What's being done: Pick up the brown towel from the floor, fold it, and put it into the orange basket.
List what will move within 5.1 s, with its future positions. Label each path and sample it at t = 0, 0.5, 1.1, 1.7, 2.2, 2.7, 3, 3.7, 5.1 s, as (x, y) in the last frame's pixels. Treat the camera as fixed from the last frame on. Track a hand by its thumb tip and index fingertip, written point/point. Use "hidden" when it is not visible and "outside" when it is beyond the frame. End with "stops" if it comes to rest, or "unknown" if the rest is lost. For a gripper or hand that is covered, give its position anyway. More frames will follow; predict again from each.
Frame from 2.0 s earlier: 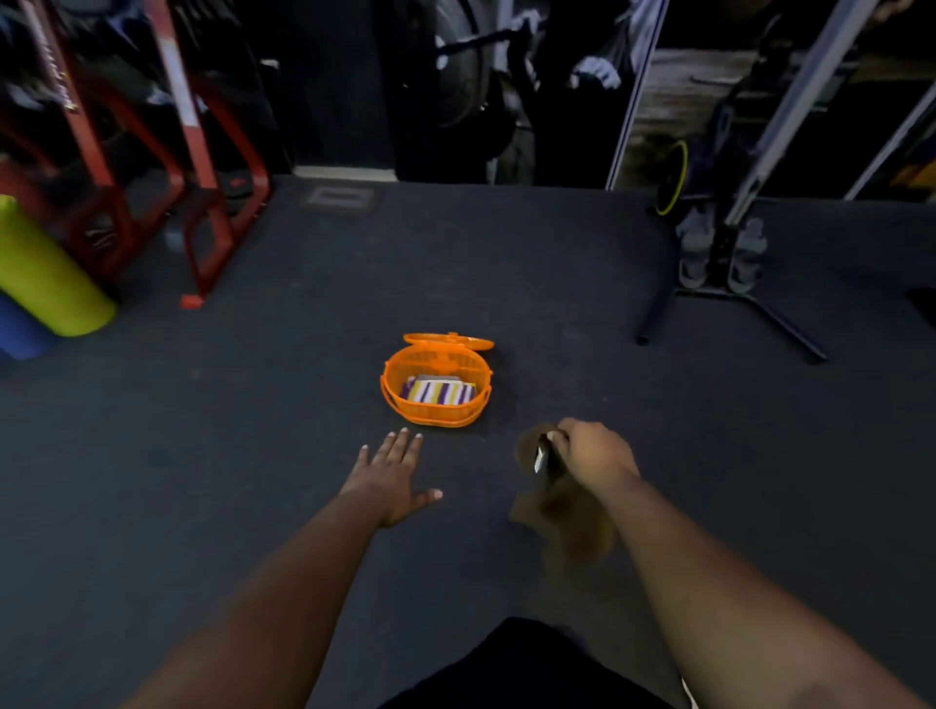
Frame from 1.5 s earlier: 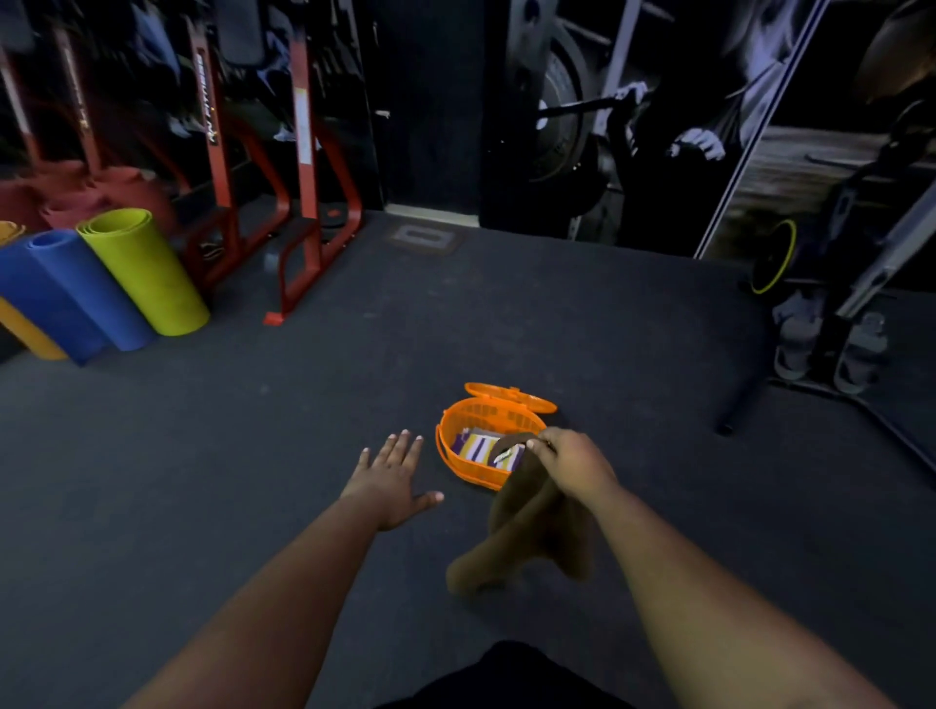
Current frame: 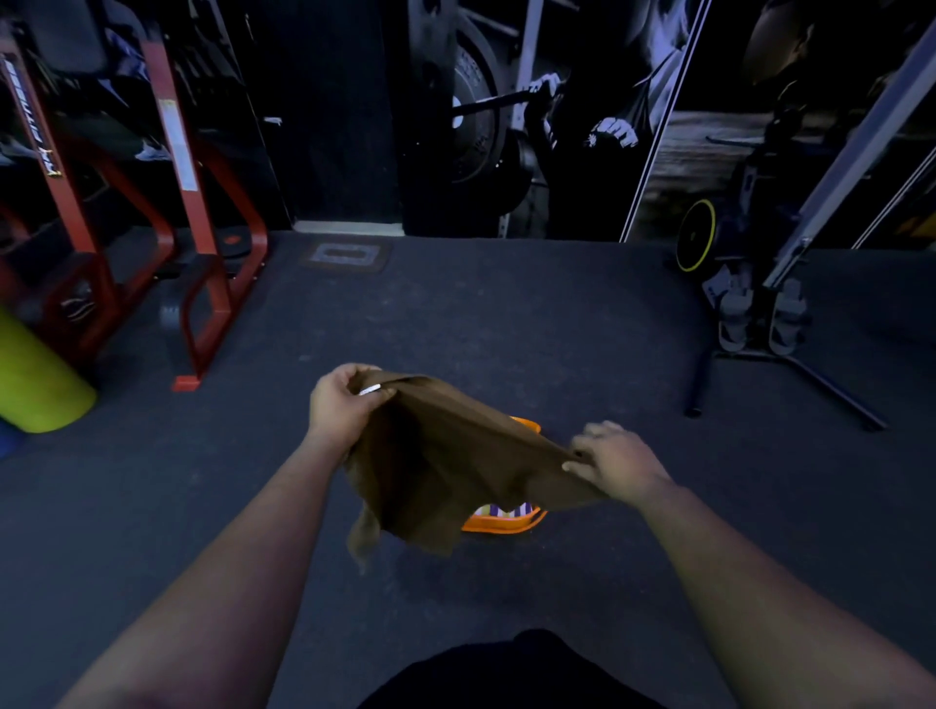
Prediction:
brown towel: (446, 460) (459, 461) (471, 464) (490, 455) (494, 502) (481, 495) (480, 470) (497, 398) (477, 416)
left hand: (394, 396)/(381, 380) (383, 379)/(373, 397) (382, 390)/(367, 404) (423, 385)/(429, 381) (476, 398)/(459, 369) (453, 396)/(467, 371) (419, 399)/(434, 405) (443, 346)/(427, 317) (451, 301)/(446, 303)
right hand: (562, 464)/(576, 459) (562, 409)/(554, 384) (585, 387)/(584, 385) (536, 391)/(533, 389) (488, 396)/(491, 393) (505, 429)/(537, 436) (549, 421)/(557, 412) (576, 356)/(594, 349) (577, 327)/(582, 343)

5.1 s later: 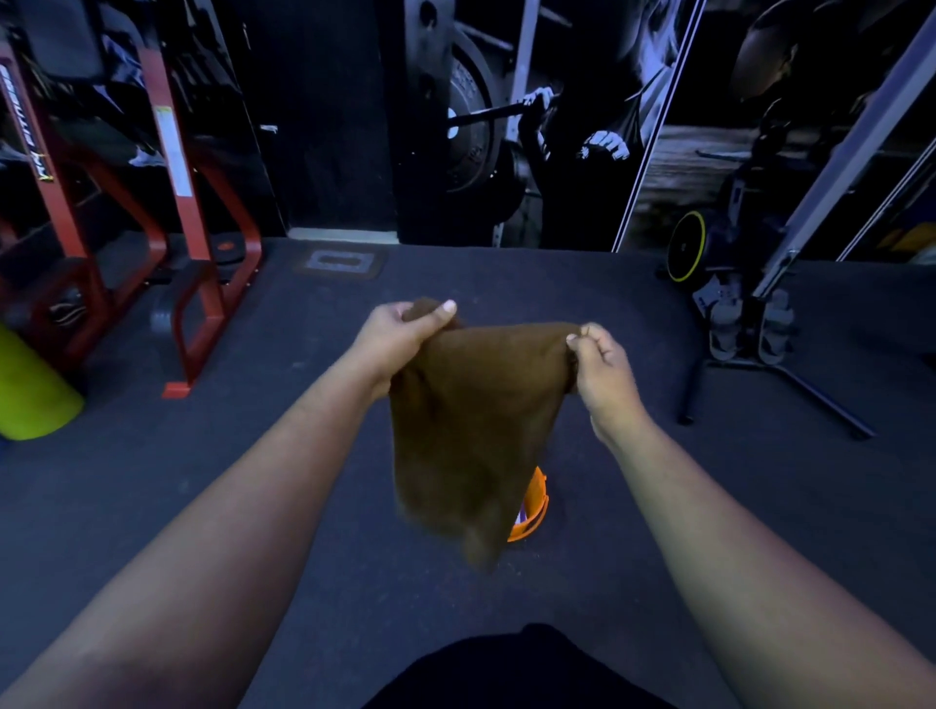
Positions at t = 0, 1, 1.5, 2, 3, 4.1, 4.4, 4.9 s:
brown towel: (474, 421) (489, 423) (502, 404) (480, 427) (480, 367) (488, 399) (491, 407) (480, 489)
left hand: (449, 306)/(443, 309) (447, 346)/(443, 339) (443, 351)/(420, 314) (441, 349)/(436, 315) (439, 319)/(439, 307) (458, 397)/(448, 396) (463, 396)/(458, 404) (459, 505)/(447, 497)
right hand: (573, 333)/(578, 349) (553, 369)/(554, 360) (568, 363)/(596, 328) (564, 373)/(570, 354) (541, 343)/(542, 330) (518, 400)/(523, 390) (521, 408)/(532, 401) (500, 505)/(510, 499)

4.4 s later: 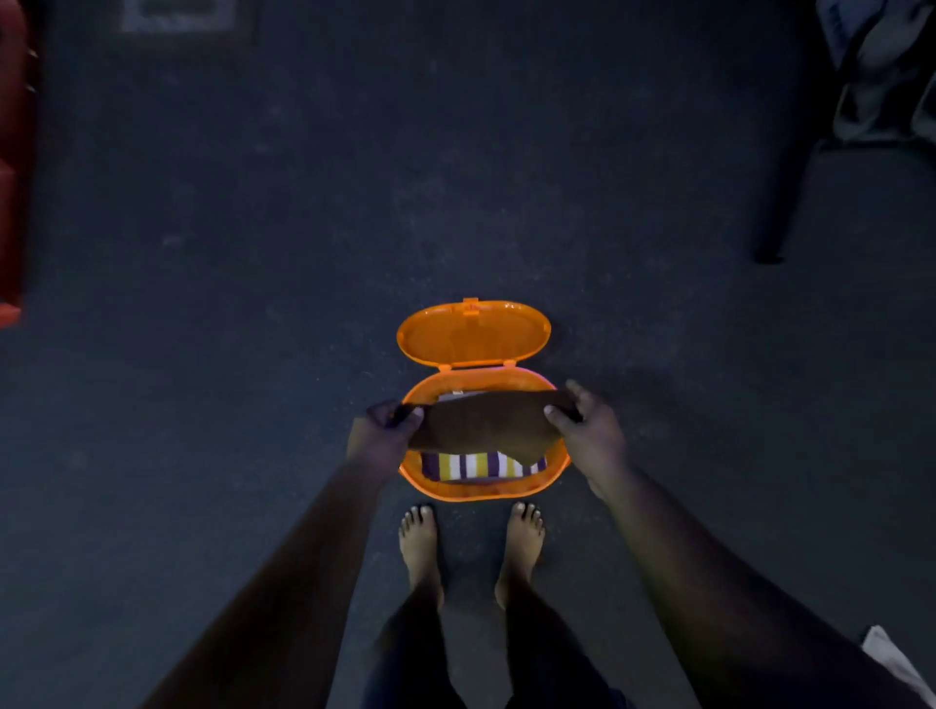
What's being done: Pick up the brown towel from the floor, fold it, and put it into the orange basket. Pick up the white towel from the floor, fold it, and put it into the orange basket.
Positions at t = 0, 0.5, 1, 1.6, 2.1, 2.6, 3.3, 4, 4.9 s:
white towel: (899, 665) (899, 665) (899, 665) (899, 665) (899, 665) (899, 665) (899, 665) (899, 665) outside
left hand: (428, 404)/(421, 407) (452, 462)/(436, 445) (457, 431)/(439, 409) (479, 449)/(460, 429) (500, 494)/(471, 446) outside/(700, 688) outside outside outside
right hand: (544, 408)/(563, 377) (508, 459)/(521, 439) (512, 430)/(522, 410) (491, 448)/(505, 425) (533, 496)/(570, 475) outside outside outside outside

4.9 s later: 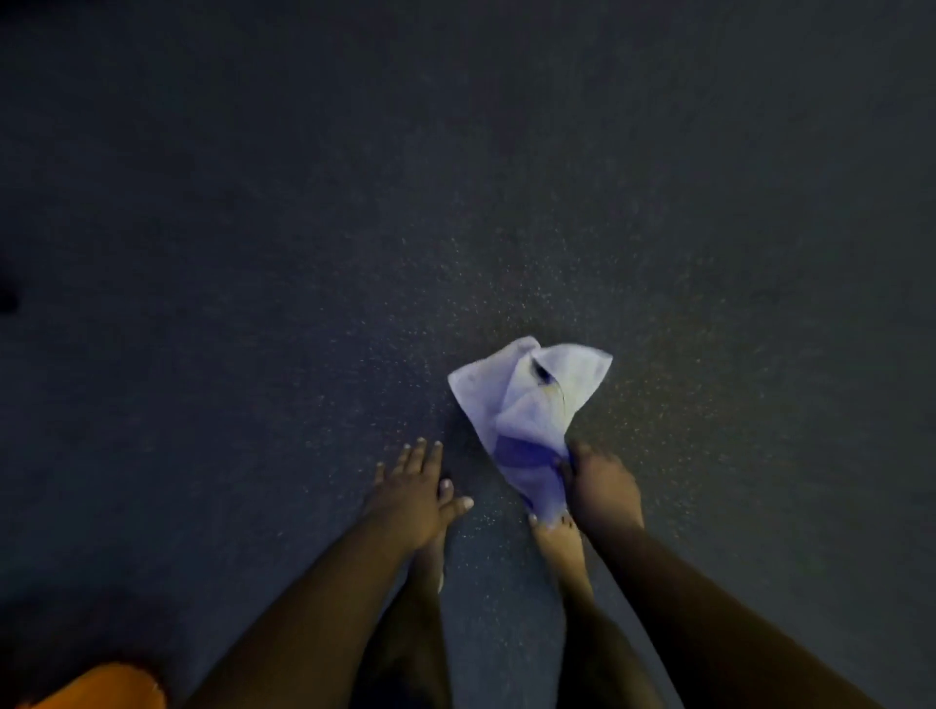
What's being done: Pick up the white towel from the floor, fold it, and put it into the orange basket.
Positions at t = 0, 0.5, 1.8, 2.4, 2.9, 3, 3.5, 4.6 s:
white towel: (526, 409) outside hidden hidden hidden hidden hidden hidden
left hand: (468, 487)/(432, 434) outside unknown
right hand: (560, 456)/(564, 453) outside unknown

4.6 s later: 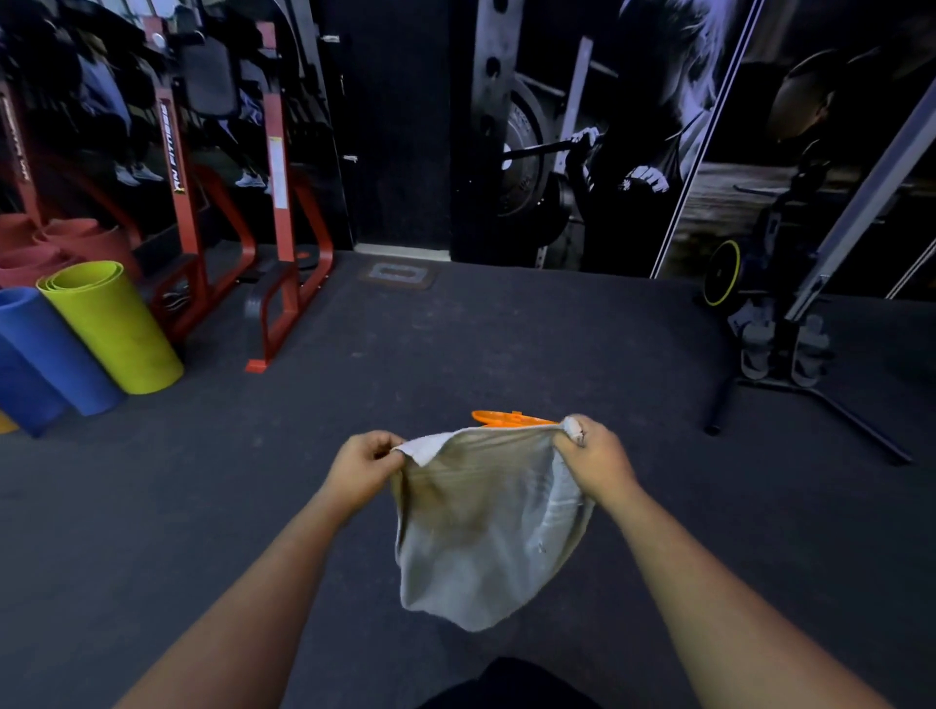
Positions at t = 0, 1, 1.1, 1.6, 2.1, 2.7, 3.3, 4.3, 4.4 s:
white towel: (487, 519) (482, 530) (478, 531) (472, 537) (475, 539) (472, 516) (487, 431) (485, 489) (482, 480)
left hand: (406, 458)/(404, 467) (438, 438)/(449, 447) (443, 437)/(451, 443) (461, 445)/(476, 447) (464, 449)/(474, 444) (403, 397)/(409, 417) (462, 314)/(477, 321) (435, 408)/(442, 419) (433, 401)/(447, 409)
right hand: (558, 440)/(565, 449) (537, 448)/(527, 435) (529, 459)/(514, 442) (491, 447)/(495, 449) (478, 447)/(496, 452) (552, 425)/(570, 432) (504, 442)/(505, 433) (518, 427)/(535, 437) (525, 441)/(543, 444)

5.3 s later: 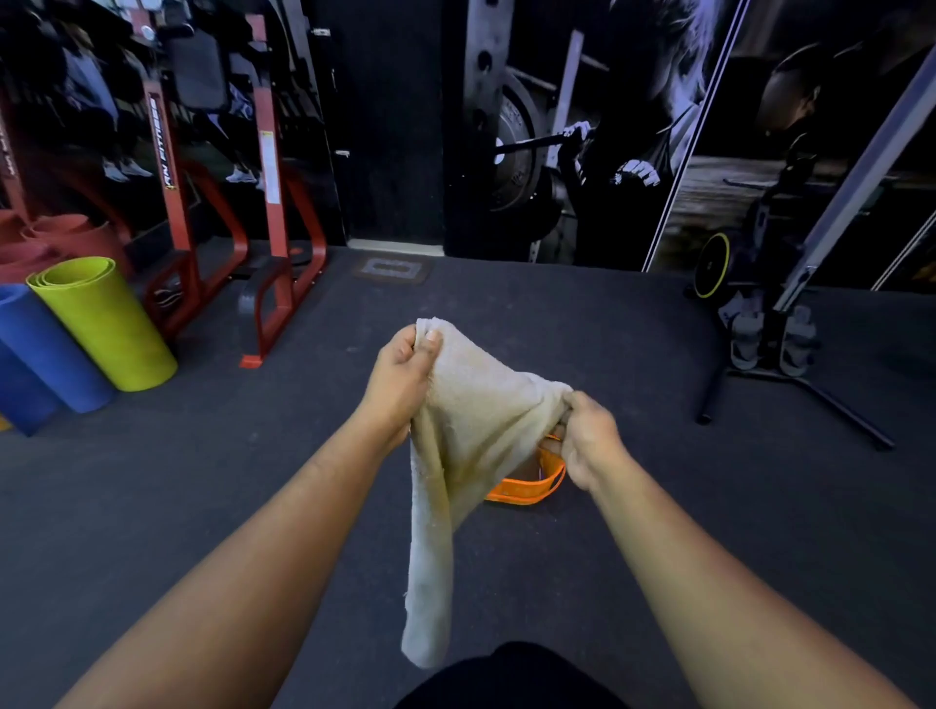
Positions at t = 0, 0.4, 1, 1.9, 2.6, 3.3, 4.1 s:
white towel: (465, 439) (472, 444) (483, 432) (490, 448) (481, 428) (471, 455) (511, 397)
left hand: (436, 331)/(440, 353) (418, 323)/(432, 337) (430, 332)/(436, 347) (436, 346)/(404, 331) (433, 338)/(428, 342) (409, 379)/(414, 386) (472, 402)/(480, 384)
right hand: (562, 402)/(550, 401) (529, 407)/(518, 414) (556, 358)/(545, 352) (556, 373)/(569, 369) (575, 374)/(585, 372) (528, 387)/(520, 392) (540, 421)/(539, 399)

